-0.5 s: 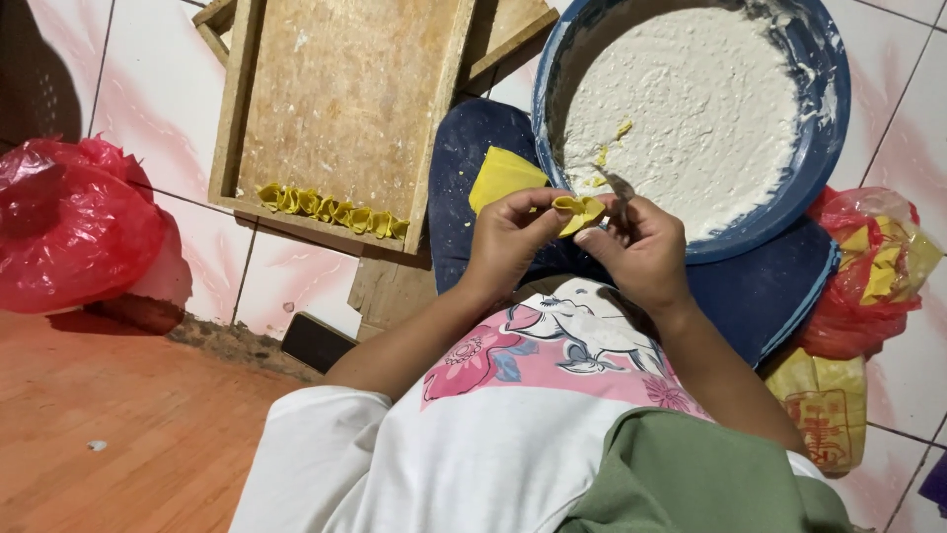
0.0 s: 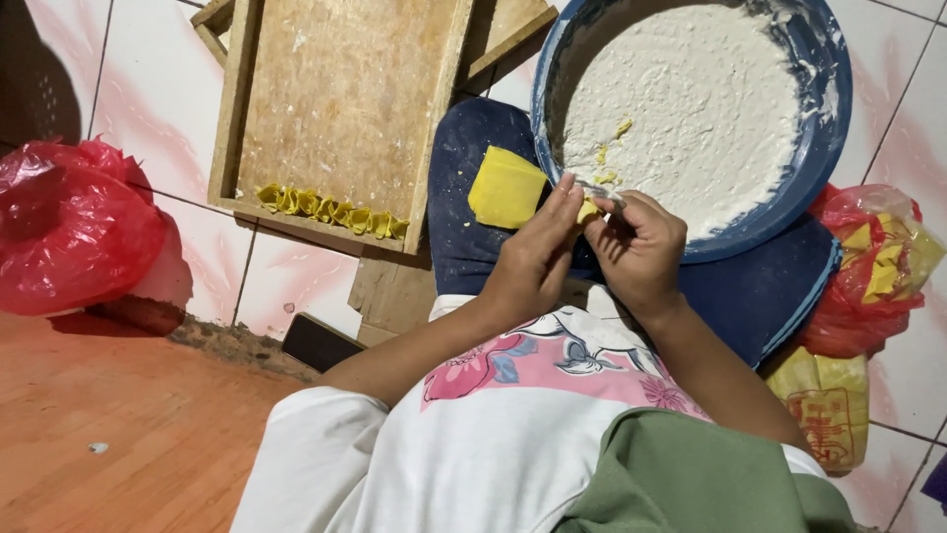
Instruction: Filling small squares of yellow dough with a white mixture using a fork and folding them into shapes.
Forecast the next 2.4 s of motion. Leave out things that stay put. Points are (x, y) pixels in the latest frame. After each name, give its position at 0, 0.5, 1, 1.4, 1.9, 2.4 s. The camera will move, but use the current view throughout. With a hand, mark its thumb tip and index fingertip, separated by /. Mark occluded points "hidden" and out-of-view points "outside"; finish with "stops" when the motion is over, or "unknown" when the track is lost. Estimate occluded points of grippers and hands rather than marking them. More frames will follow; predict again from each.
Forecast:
folded yellow dumpling: (587, 210) (580, 204) (525, 195) (413, 174) (247, 180) (233, 168)
metal fork: (604, 197) (594, 190) (620, 173) (602, 168) (605, 170) (611, 173)
left hand: (571, 236)/(583, 186) (569, 233)/(575, 188) (544, 216)/(523, 183) (419, 177)/(408, 170) (244, 183)/(237, 172) (227, 173)/(222, 165)
right hand: (580, 209)/(593, 207) (585, 200)/(585, 200) (604, 198)/(594, 195) (591, 201)/(587, 200) (595, 205)/(587, 202) (599, 206)/(591, 201)

